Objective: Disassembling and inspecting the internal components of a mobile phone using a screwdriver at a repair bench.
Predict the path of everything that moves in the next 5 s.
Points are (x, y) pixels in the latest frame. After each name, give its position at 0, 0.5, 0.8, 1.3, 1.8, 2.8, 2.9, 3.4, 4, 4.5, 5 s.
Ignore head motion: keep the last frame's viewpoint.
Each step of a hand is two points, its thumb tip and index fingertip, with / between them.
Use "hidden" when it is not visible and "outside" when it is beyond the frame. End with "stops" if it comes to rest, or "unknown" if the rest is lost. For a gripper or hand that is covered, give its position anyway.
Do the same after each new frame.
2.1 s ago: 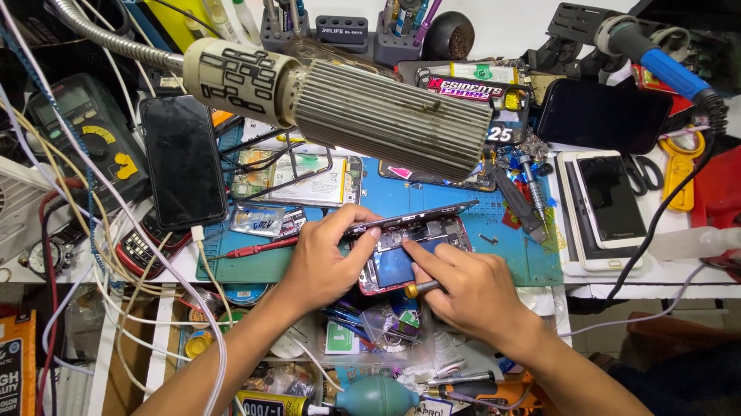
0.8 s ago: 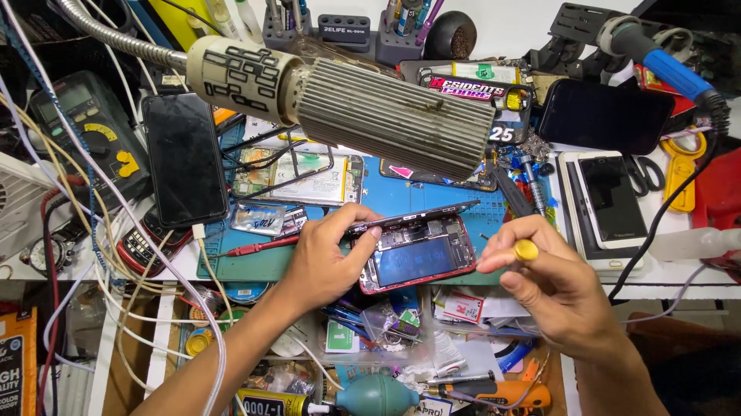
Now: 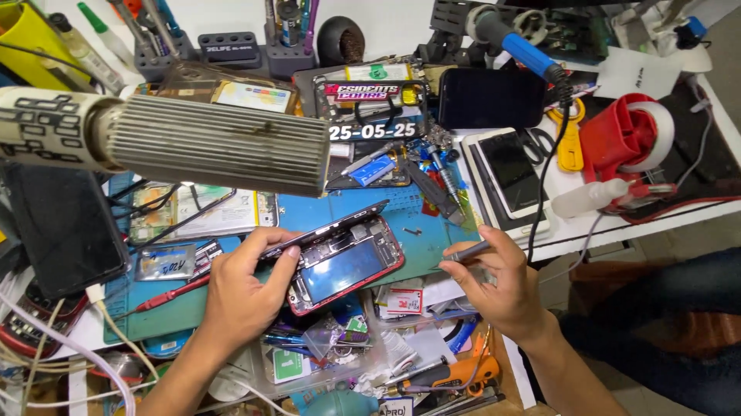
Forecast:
gray precision screwdriver with gold cap: (469, 252) (488, 242) (475, 240) (474, 236) (472, 236) (481, 229) (480, 228) (409, 228) (397, 225) (387, 231) (388, 231)
right hand: (445, 267)/(481, 231) (463, 255)/(514, 219) (453, 247)/(503, 211) (455, 242)/(502, 208) (455, 243)/(501, 209) (466, 234)/(521, 193) (466, 231)/(514, 190) (403, 233)/(433, 188) (382, 228)/(419, 198) (371, 235)/(403, 210) (371, 233)/(402, 210)

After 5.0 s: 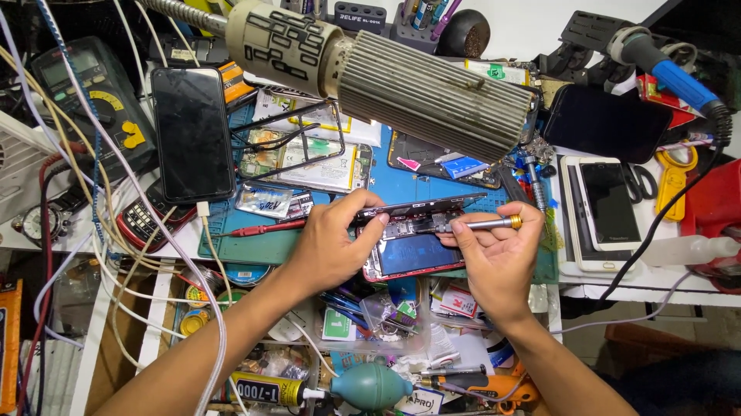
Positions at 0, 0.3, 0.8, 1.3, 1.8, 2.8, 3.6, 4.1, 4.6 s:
gray precision screwdriver with gold cap: (477, 225) (473, 225) (475, 225) (474, 225) (468, 229) (435, 222) (429, 219) stops
right hand: (460, 223)/(497, 209) (459, 224)/(497, 210) (459, 224)/(497, 208) (459, 225)/(496, 208) (449, 232)/(482, 211) (425, 231)/(428, 213) (426, 229)/(427, 209) (425, 225)/(428, 208) (424, 222)/(433, 204)

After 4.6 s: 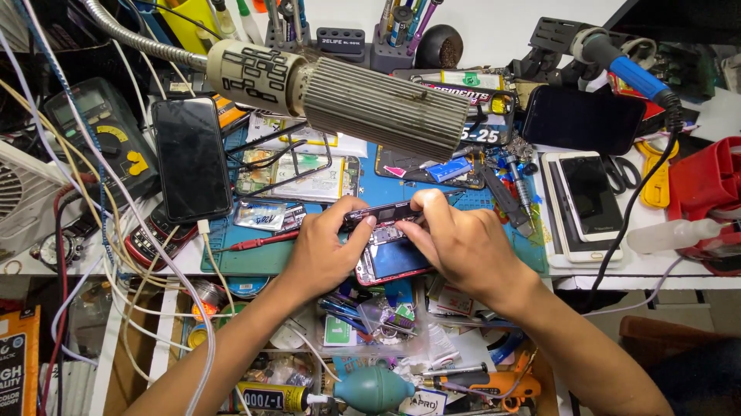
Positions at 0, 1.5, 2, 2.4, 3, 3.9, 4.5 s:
gray precision screwdriver with gold cap: (412, 217) (452, 235) (446, 232) stops
right hand: (410, 225)/(417, 207) (440, 236)/(469, 242) (433, 231)/(461, 236) (430, 230)/(459, 236) (430, 230)/(459, 236) (434, 231)/(462, 239) (427, 228)/(457, 236)

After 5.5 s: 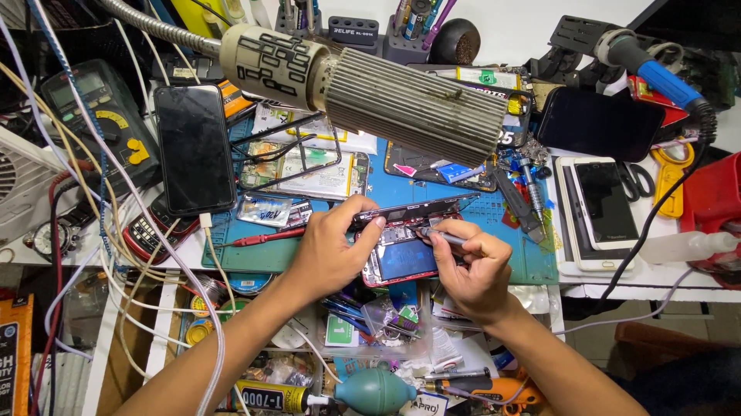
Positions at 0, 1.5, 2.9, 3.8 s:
gray precision screwdriver with gold cap: (453, 238) (552, 258) (592, 268) (585, 263)
right hand: (430, 229)/(462, 241) (520, 254)/(572, 235) (571, 259)/(629, 255) (561, 254)/(618, 248)

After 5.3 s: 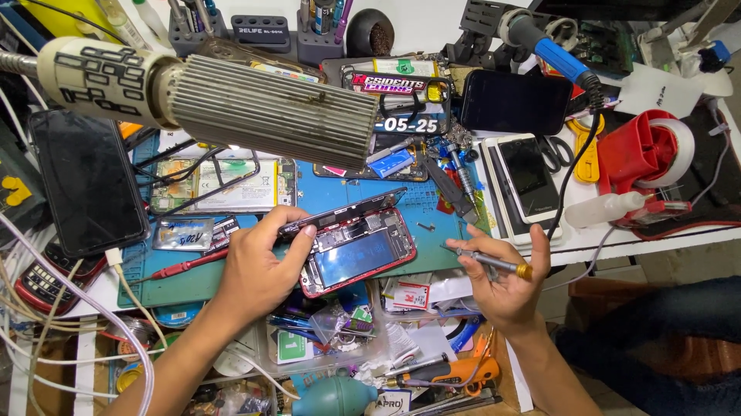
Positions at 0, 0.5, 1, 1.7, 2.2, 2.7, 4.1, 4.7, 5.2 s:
opened red smartphone: (353, 245) (353, 246) (353, 247) (354, 245) (354, 246) (354, 246) (347, 247) (331, 249) (330, 249)
gray precision screwdriver with gold cap: (492, 261) (485, 269) (499, 258) (495, 252) (497, 249) (497, 249) (474, 244) (371, 217) (370, 213)
right hand: (460, 256)/(539, 221) (459, 260)/(465, 228) (463, 257)/(489, 224) (467, 254)/(526, 232) (470, 251)/(529, 226) (468, 248)/(530, 225) (444, 251)/(506, 215) (354, 224)/(385, 185) (350, 217)/(381, 178)

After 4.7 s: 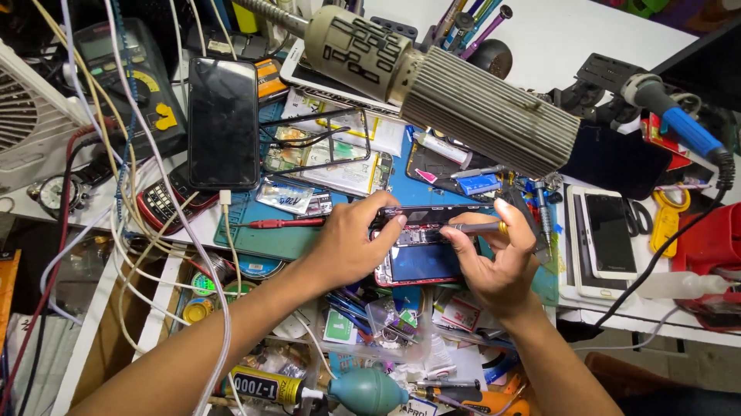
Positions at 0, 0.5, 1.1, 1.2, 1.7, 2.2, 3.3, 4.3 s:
gray precision screwdriver with gold cap: (471, 228) (468, 224) (466, 222) (466, 223) (464, 222) (452, 220) (446, 216) (446, 217)
right hand: (448, 230)/(497, 202) (445, 223)/(492, 195) (444, 222)/(490, 194) (444, 221)/(489, 194) (442, 221)/(485, 195) (452, 228)/(467, 196) (439, 223)/(458, 190) (430, 224)/(455, 187)

